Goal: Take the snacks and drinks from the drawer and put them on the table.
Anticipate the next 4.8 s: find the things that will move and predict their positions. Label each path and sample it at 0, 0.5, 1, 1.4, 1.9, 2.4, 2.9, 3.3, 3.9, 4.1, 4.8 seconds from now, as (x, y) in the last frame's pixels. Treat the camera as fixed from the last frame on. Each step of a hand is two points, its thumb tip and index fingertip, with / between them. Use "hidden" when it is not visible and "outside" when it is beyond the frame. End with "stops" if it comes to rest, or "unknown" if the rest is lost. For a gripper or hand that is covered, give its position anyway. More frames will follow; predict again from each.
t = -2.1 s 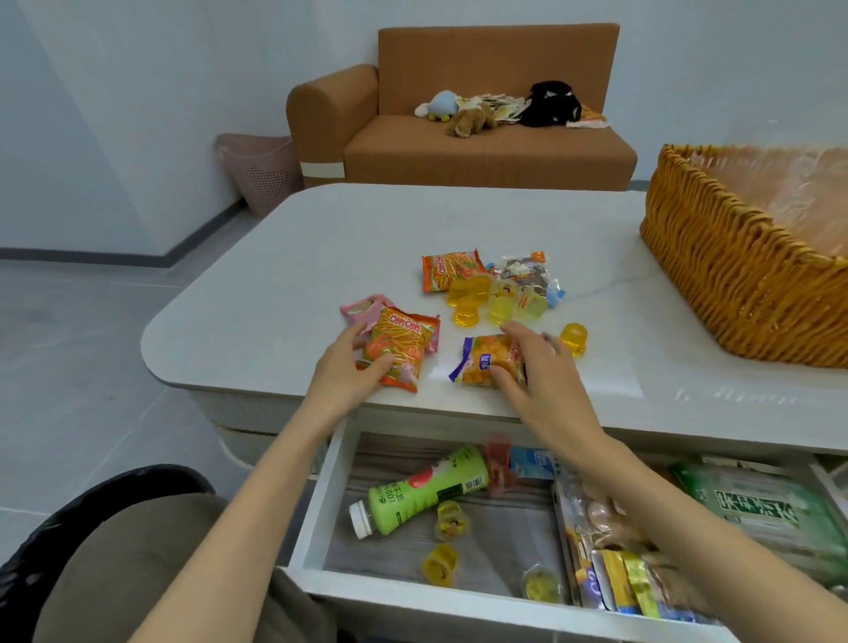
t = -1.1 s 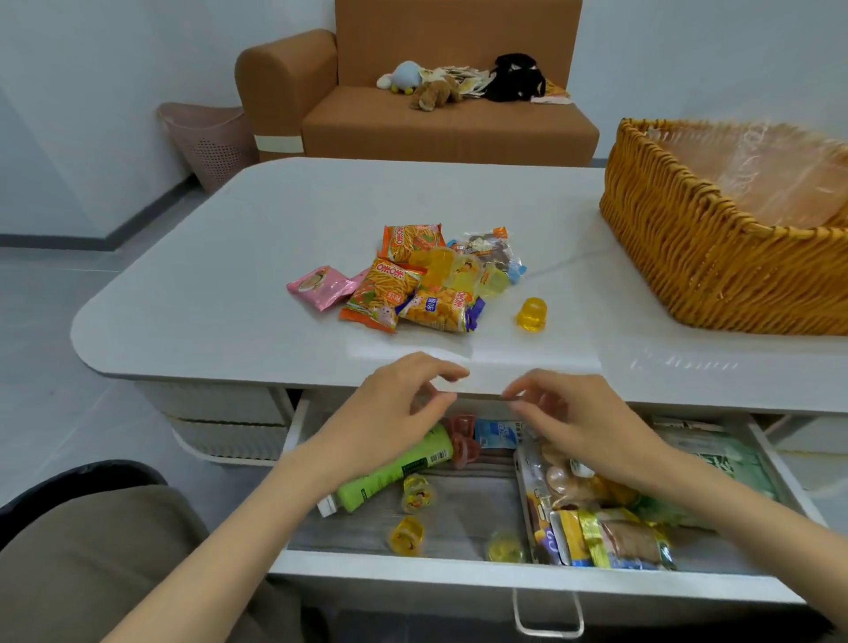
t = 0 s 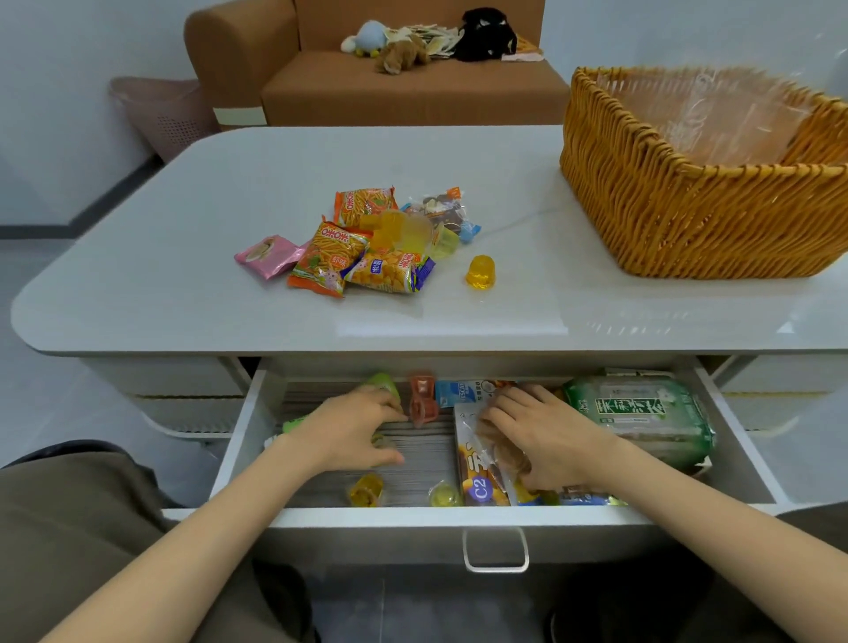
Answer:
yellow snack pack with blue ends: (390, 272) (390, 272) (390, 272) (390, 272) (390, 272) (390, 272) (390, 272) (388, 250) stops
orange-yellow jelly cup: (366, 491) (380, 476) (411, 435) (365, 305) (335, 290) (362, 298) (406, 298) (393, 278) stops
pale yellow jelly cup: (376, 456) (372, 457) (393, 415) (345, 299) (314, 291) (338, 300) (363, 293) (358, 277) stops
clear pack of brown biscuits: (501, 444) (474, 434) (477, 387) (468, 335) (425, 293) (487, 263) stops
white C2 biscuit box: (478, 460) (478, 460) (478, 460) (478, 460) (478, 460) (478, 460) (478, 460) (478, 460) (438, 446) (445, 447) (441, 437)
left hand: (407, 452)/(415, 406) (381, 496)/(396, 456) (417, 443)/(426, 410) (377, 314)/(376, 284) (354, 296)/(342, 275) (374, 303)/(362, 286) (362, 296)/(361, 266) (357, 287)/(348, 252) (414, 410)/(425, 392) (417, 452)/(423, 413) (416, 440)/(422, 404)
right hand: (506, 469)/(476, 408) (474, 475)/(461, 391) (459, 438)/(452, 332) (441, 328)/(446, 274) (423, 312)/(420, 267) (401, 286)/(389, 270) (416, 282)/(421, 286) (405, 264)/(407, 262) (467, 422)/(468, 408) (473, 445)/(480, 427) (458, 441)/(454, 428)

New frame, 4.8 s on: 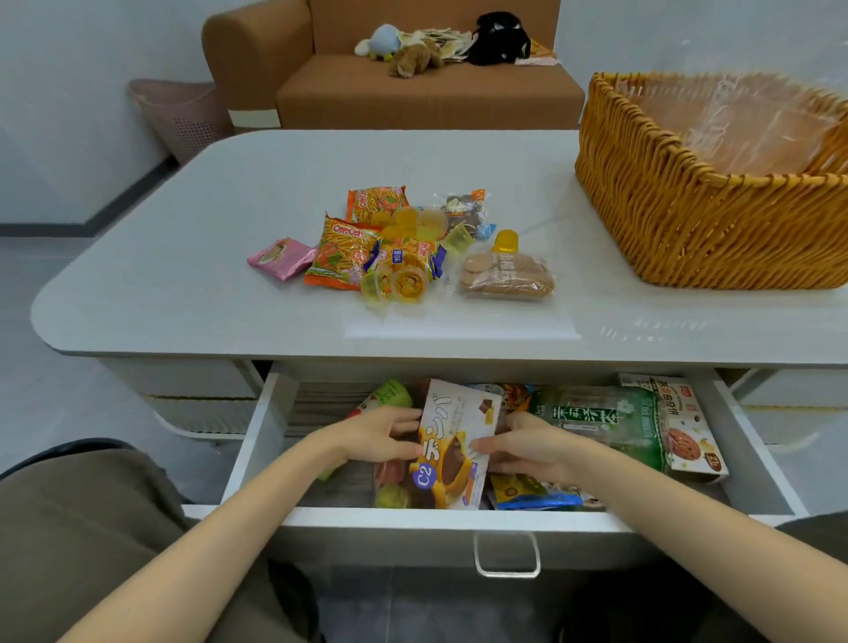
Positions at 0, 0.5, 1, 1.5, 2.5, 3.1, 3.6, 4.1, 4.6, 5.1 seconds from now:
pale yellow jelly cup: (376, 286) (376, 286) (376, 286) (376, 286) (376, 286) (376, 286) (376, 286) (376, 274) (385, 269) (385, 269)
white C2 biscuit box: (453, 445) (481, 434) (481, 420) (479, 327) (461, 256) (472, 255) stops
light green drink bottle: (368, 414) (362, 427) (355, 410) (324, 309) (301, 266) (337, 226) (245, 261) (253, 234) (258, 228) (258, 228)
left hand: (428, 448)/(434, 411) (364, 458)/(369, 390) (372, 432)/(382, 386) (334, 338)/(328, 300) (309, 271)/(297, 261) (282, 225)/(277, 200) (286, 263)/(258, 241) (275, 238)/(251, 219) (268, 255)/(211, 218) (438, 425)/(452, 393)
right hand: (469, 449)/(465, 436) (480, 392)/(472, 392) (476, 366)/(457, 355) (478, 278)/(477, 272) (425, 270)/(417, 234) (370, 280)/(371, 246) (338, 303)/(335, 265) (357, 300)/(359, 268) (379, 322)/(369, 297) (515, 461)/(497, 440)

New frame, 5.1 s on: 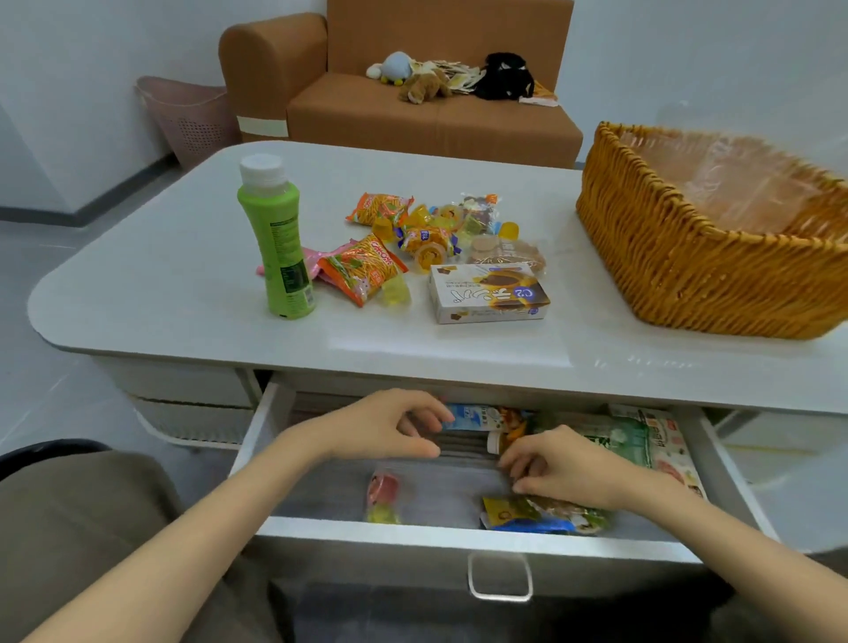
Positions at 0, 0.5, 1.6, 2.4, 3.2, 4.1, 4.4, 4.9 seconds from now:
pink jelly cup: (383, 488) (385, 489) (425, 408) hidden (379, 309) stops
yellow-green jelly cup: (382, 513) (382, 513) (449, 432) (405, 313) (413, 308) stops
bunch of flat snack sachets: (541, 516) (517, 520) (533, 345) (502, 323) (495, 309) stops
large green tea bottle: (592, 440) (592, 440) (592, 440) (592, 440) (592, 440) (501, 457) (480, 428) (282, 302)
left hand: (442, 448)/(456, 416) (400, 498)/(429, 451) (451, 447)/(468, 425) (392, 316)/(411, 289) (455, 424)/(472, 409) (486, 442)/(489, 411) (466, 371)/(448, 332) (230, 219)/(229, 186)
right hand: (513, 487)/(494, 465) (529, 515)/(514, 505) (543, 328)/(524, 305) (503, 352)/(469, 299) (490, 441)/(483, 432) (495, 506)/(493, 398) (442, 476)/(479, 343) (223, 342)/(300, 219)

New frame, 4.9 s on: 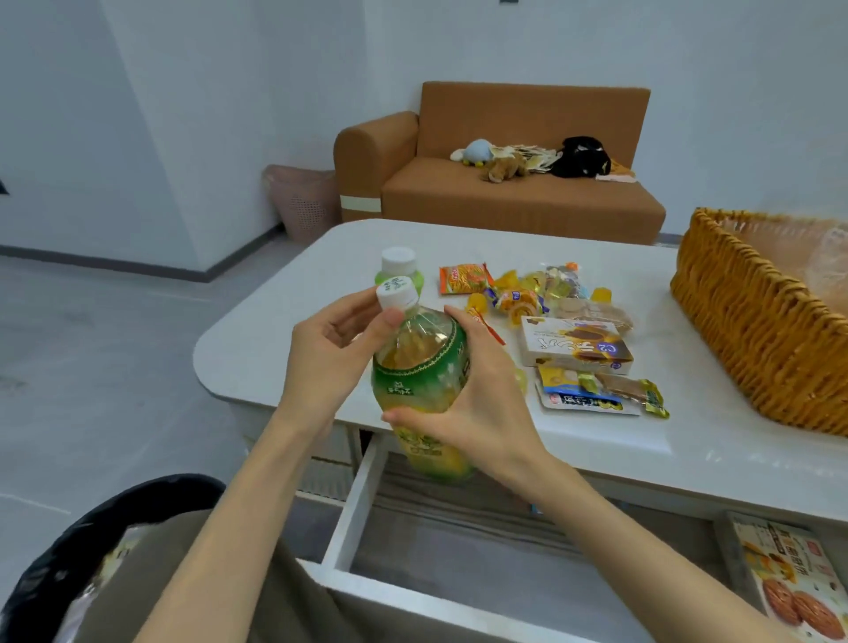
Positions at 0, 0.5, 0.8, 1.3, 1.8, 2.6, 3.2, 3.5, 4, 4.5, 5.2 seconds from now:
large green tea bottle: (424, 381) (315, 340) (321, 336) (330, 331) (346, 304) (340, 312) stops
light blue snack bar packet: (579, 504) (579, 504) (579, 504) (579, 504) (579, 504) (579, 504) (614, 532) (594, 525) (535, 577) (467, 531) (482, 394)
green jelly cup: outside outside outside outside outside outside outside (708, 620) (665, 557) (642, 512) (606, 440)
pink jelly cup: (525, 495) (525, 495) (525, 495) (525, 495) (525, 495) (525, 495) (525, 495) (525, 495) (525, 495) (524, 506) (574, 420)
left hand: (399, 313)/(394, 283) (319, 272)/(320, 251) (322, 268)/(318, 244) (354, 338)/(302, 272) (353, 313)/(309, 257) (581, 512)/(595, 496) (631, 539)/(638, 512) (591, 555)/(590, 497) (527, 580)/(525, 550) (468, 535)/(475, 525) (472, 395)/(495, 367)
right hand: (379, 413)/(440, 308) (281, 360)/(356, 285) (305, 371)/(367, 284) (409, 396)/(400, 363) (419, 405)/(403, 370) (682, 562)/(662, 548) outside outside/(683, 628) (633, 560)/(627, 551) (513, 515)/(509, 493) (564, 429)/(556, 408)

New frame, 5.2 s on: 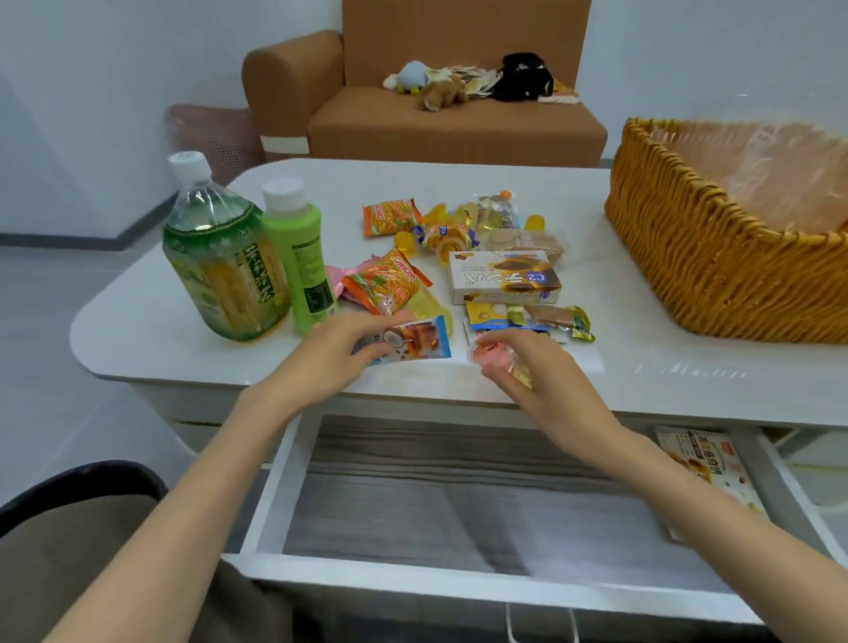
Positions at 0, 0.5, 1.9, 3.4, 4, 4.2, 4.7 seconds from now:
light blue snack bar packet: (401, 341) (418, 355) (401, 332) stops
green jelly cup: (521, 374) hidden (496, 335) stops
pink jelly cup: (492, 357) (468, 330) (458, 316) stops
cookie box with red biscuits pictured: (712, 467) (712, 467) (694, 485) (633, 349) (635, 323) stops
white drawer with metal handle: (541, 603) (541, 603) (541, 603) (541, 603) (541, 603) (551, 602) (529, 488)
left hand: (389, 343)/(413, 310) (411, 355)/(417, 344) (492, 410)/(510, 383) (469, 400)/(486, 365) (496, 534)/(496, 392) (459, 609)/(487, 419) (467, 459)/(475, 374)
right hand: (483, 367)/(475, 347) (467, 329)/(463, 314) (656, 515)/(687, 441) (624, 397)/(631, 343) (573, 537)/(565, 387) (581, 615)/(550, 428) (557, 475)/(559, 402)

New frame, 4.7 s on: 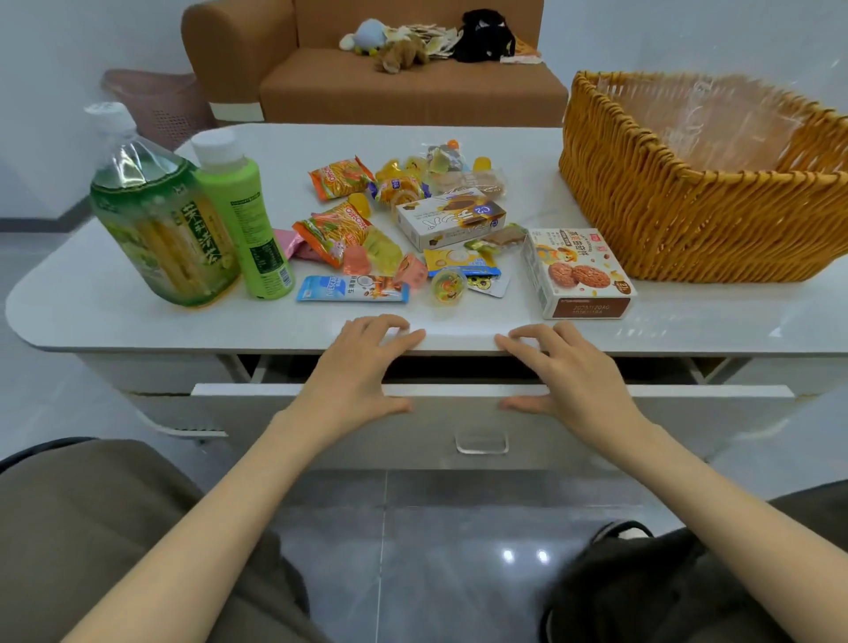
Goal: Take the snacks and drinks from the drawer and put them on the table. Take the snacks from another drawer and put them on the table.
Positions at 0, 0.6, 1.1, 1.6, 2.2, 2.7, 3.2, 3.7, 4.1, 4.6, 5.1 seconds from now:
white drawer with metal handle: (481, 428) (479, 396) (473, 392) (473, 392) hidden hidden hidden hidden hidden hidden hidden
left hand: (420, 404)/(426, 325) (402, 385)/(417, 339) (414, 347)/(417, 296) (427, 243)/(430, 204) (432, 115)/(431, 95) outside outside unknown
right hand: (505, 414)/(507, 347) (506, 362)/(514, 345) (510, 339)/(499, 305) (474, 236)/(466, 202) (458, 95)/(449, 83) outside outside unknown

